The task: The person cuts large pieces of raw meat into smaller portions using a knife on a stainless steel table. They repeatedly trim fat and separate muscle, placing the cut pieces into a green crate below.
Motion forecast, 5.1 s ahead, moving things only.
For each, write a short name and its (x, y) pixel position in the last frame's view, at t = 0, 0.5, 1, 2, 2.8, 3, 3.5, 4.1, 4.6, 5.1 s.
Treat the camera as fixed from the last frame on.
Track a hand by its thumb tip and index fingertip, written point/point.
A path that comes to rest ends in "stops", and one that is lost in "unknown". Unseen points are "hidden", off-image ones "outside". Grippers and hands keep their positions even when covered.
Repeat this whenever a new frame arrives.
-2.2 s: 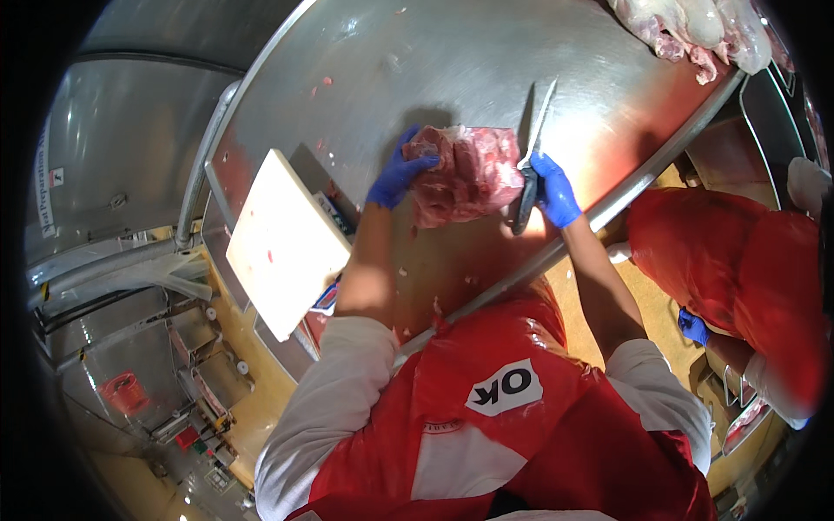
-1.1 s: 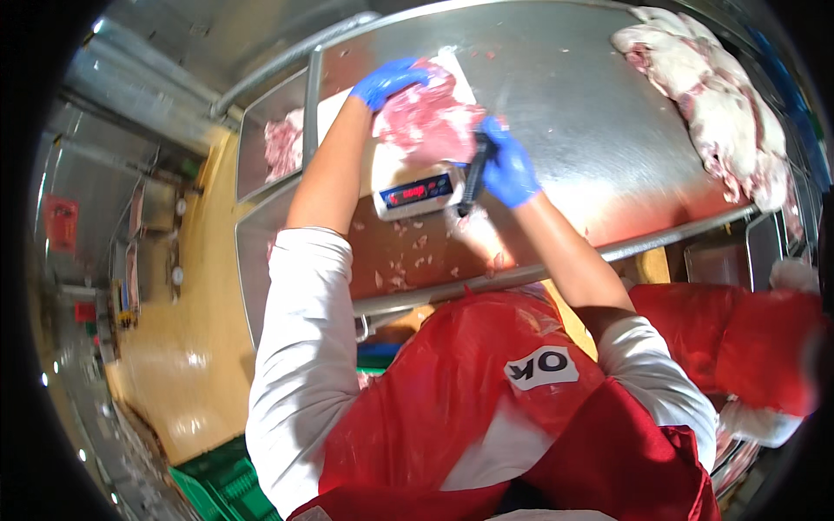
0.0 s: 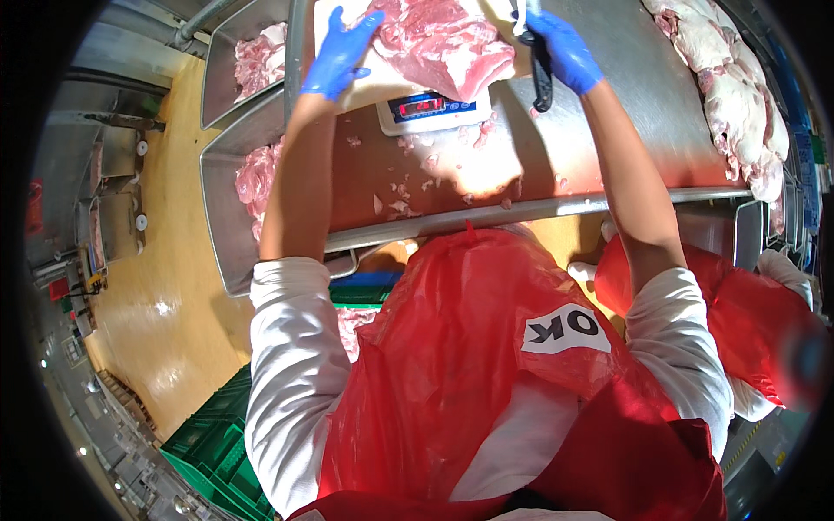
large piece of raw meat: (440, 43) (417, 36) (427, 17) (419, 7) (411, 12) (411, 12) (411, 12) (411, 12) outside outside
black-handled butcher knife: (532, 26) (497, 45) (405, 42) (386, 50) (382, 48) (393, 86) (552, 125) (552, 119) (554, 8) (414, 44)
fat-covered chunk of meat: hidden hidden hidden (365, 67) (347, 63) (344, 65) (251, 167) (197, 44) hidden hidden
left hand: (385, 18)/(346, 12) outside (396, 73)/(358, 56) (370, 77)/(356, 45) (351, 79)/(326, 52) (348, 77)/(324, 53) (240, 182)/(247, 165) (183, 55)/(191, 46) (413, 26)/(381, 20) (427, 68)/(421, 55)
right hand: (526, 15)/(515, 20) (493, 60)/(485, 73) (420, 58)/(425, 53) (392, 74)/(401, 69) (389, 85)/(395, 86) (380, 97)/(387, 95) (549, 160)/(556, 156) (547, 142)/(551, 149) (545, 21)/(541, 32) (437, 54)/(440, 50)

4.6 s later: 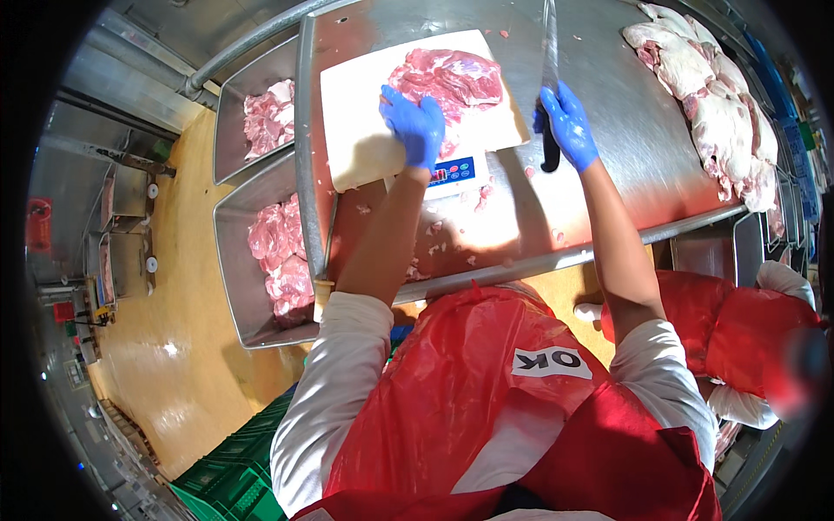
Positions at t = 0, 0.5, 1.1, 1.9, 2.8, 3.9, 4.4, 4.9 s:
black-handled butcher knife: (550, 76) (425, 115) (522, 126) (571, 154) (577, 142) (458, 126) (458, 158) (407, 100)
small meat scrap: hidden hidden (434, 137) (427, 200) hidden hidden hidden hidden
left hand: (423, 96)/(394, 89) (437, 139)/(431, 127) (423, 149)/(419, 132) (426, 210)/(423, 201) (300, 88)/(302, 85) (401, 126)/(397, 114) (406, 132)/(403, 130) (411, 120)/(407, 118)
right hand: (542, 89)/(539, 99) (446, 126)/(448, 121) (548, 142)/(547, 132) (586, 168)/(590, 164) (571, 155)/(568, 164) (464, 152)/(472, 150) (477, 189)/(481, 178) (428, 130)/(430, 119)

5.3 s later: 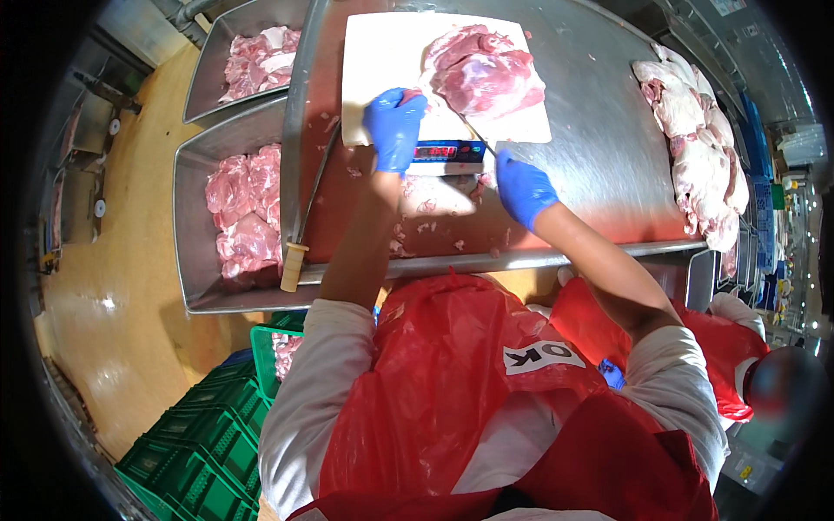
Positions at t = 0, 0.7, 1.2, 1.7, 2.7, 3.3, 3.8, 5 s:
large piece of raw meat: (483, 73) (483, 73) (483, 73) (483, 73) (472, 81) (460, 66) (450, 69) (456, 75)
black-handled butcher knife: (487, 146) (503, 151) (455, 129) (541, 187) (578, 181) (471, 102) (445, 128) (562, 123)
thin strip of meat and membrane: (413, 96) (384, 119) (394, 143) (357, 205) hidden hidden hidden hidden
small fatty trimming: hidden hidden hidden hidden hidden hidden (399, 97) (262, 319)
left hand: (422, 103)/(420, 100) (387, 120)/(387, 115) (383, 148)/(385, 142) (313, 170)/(323, 136) (465, 109)/(502, 93) (412, 98)/(411, 72) (401, 100)/(393, 98) (252, 316)/(246, 292)
right hand: (504, 177)/(506, 167) (528, 176)/(523, 160) (468, 152)/(467, 145) (559, 212)/(561, 208) (576, 194)/(574, 207) (482, 133)/(487, 129) (465, 155)/(467, 140) (546, 137)/(549, 146)

